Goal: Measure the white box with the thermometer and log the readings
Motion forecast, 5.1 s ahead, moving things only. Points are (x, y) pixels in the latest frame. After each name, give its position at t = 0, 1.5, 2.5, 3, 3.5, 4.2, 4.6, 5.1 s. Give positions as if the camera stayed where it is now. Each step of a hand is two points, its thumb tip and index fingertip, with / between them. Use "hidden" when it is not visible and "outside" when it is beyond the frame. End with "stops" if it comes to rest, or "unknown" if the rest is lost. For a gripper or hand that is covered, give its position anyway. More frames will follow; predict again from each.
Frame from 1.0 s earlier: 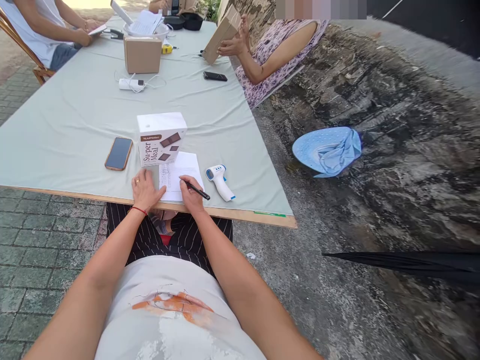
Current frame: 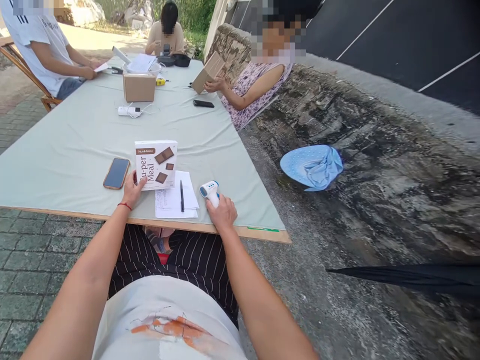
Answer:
white and blue infrared thermometer: (211, 194) (166, 190) (166, 191) (167, 190) (200, 202) (216, 191) (215, 191) (219, 201)
left hand: (146, 176)/(142, 171) (147, 174)/(139, 167) (147, 174)/(141, 167) (147, 173)/(141, 167) (147, 174)/(141, 165) (154, 181)/(136, 163) unknown
right hand: (209, 200)/(217, 195) (165, 195)/(165, 203) (164, 195)/(165, 203) (166, 195)/(165, 204) (197, 207)/(193, 215) (212, 200)/(220, 194) (201, 196)/(204, 191) (188, 197)/(184, 188)

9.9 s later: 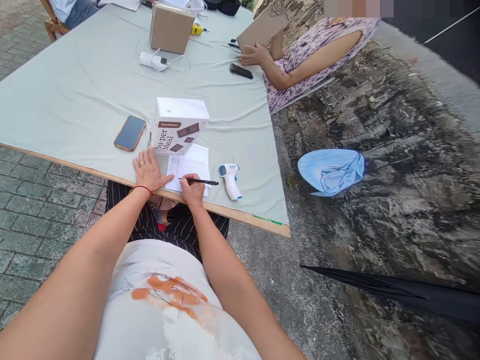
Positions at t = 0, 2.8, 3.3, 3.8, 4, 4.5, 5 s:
white and blue infrared thermometer: (229, 180) (204, 136) (202, 133) (199, 129) (205, 143) (222, 174) (226, 169)
black pen: (199, 181) hidden hidden hidden hidden hidden (197, 165)
left hand: (172, 177)/(150, 147) (164, 143)/(159, 133) (164, 142)/(161, 132) (165, 143)/(161, 134) stops
right hand: (184, 179)/(183, 179) (196, 142)/(190, 149) unknown

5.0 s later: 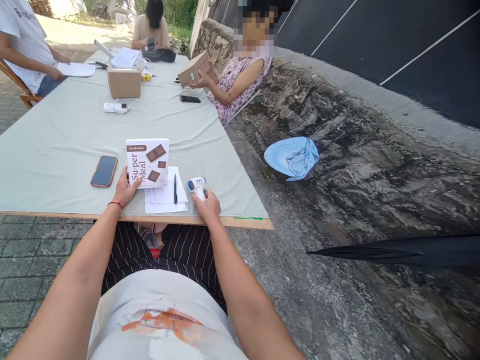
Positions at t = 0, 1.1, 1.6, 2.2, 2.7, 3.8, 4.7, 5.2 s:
black pen: (175, 188) (184, 196) (180, 202) stops
right hand: (192, 196)/(200, 190) (175, 190)/(172, 188) (164, 202)/(164, 202) (163, 204)/(162, 206) stops

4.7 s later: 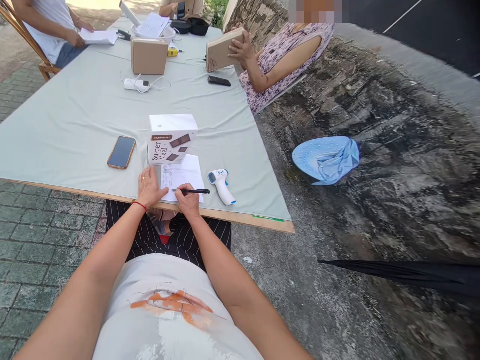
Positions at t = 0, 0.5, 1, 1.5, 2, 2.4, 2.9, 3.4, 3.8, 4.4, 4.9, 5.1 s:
white Super Meal box: (171, 140) (171, 140) (171, 140) (171, 140) (170, 138) (165, 143) (165, 145) (164, 146) (164, 145) (163, 142) stops
white and blue infrared thermometer: (221, 185) (221, 185) (221, 185) (221, 185) (219, 177) (221, 166) (181, 149) (181, 147) (180, 150) (208, 187) (216, 184) (221, 176)
black pen: (191, 191) (193, 191) (193, 191) (193, 182) (191, 172) stops
left hand: (166, 189)/(156, 166) (167, 189)/(156, 166) (166, 189)/(155, 167) (161, 187)/(153, 164) (162, 157)/(154, 141) (153, 152)/(150, 150) (151, 155)/(149, 149) (152, 156)/(149, 150) (154, 156)/(148, 149) (152, 153)/(147, 147) (152, 153)/(146, 144) (150, 154)/(140, 142)
right hand: (179, 190)/(178, 193) (180, 190)/(180, 192) (179, 190)/(180, 192) (196, 178)/(192, 168) (210, 180)/(219, 172) (211, 170)/(213, 179) (179, 149)/(175, 159) (177, 148)/(174, 158) (176, 150)/(175, 161) (201, 188)/(195, 193) (210, 185)/(206, 188) (212, 182)/(222, 179)

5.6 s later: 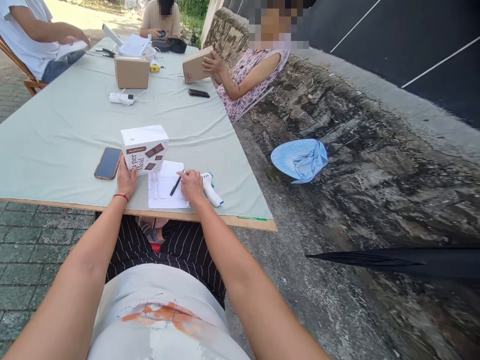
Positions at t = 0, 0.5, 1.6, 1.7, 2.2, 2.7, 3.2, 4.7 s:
black pen: (176, 184) (192, 187) (177, 202) stops
left hand: (136, 166)/(126, 153) (153, 194)/(131, 173) (156, 198)/(134, 175) unknown
right hand: (184, 180)/(177, 175) (180, 185)/(181, 185) (164, 200)/(164, 202) stops

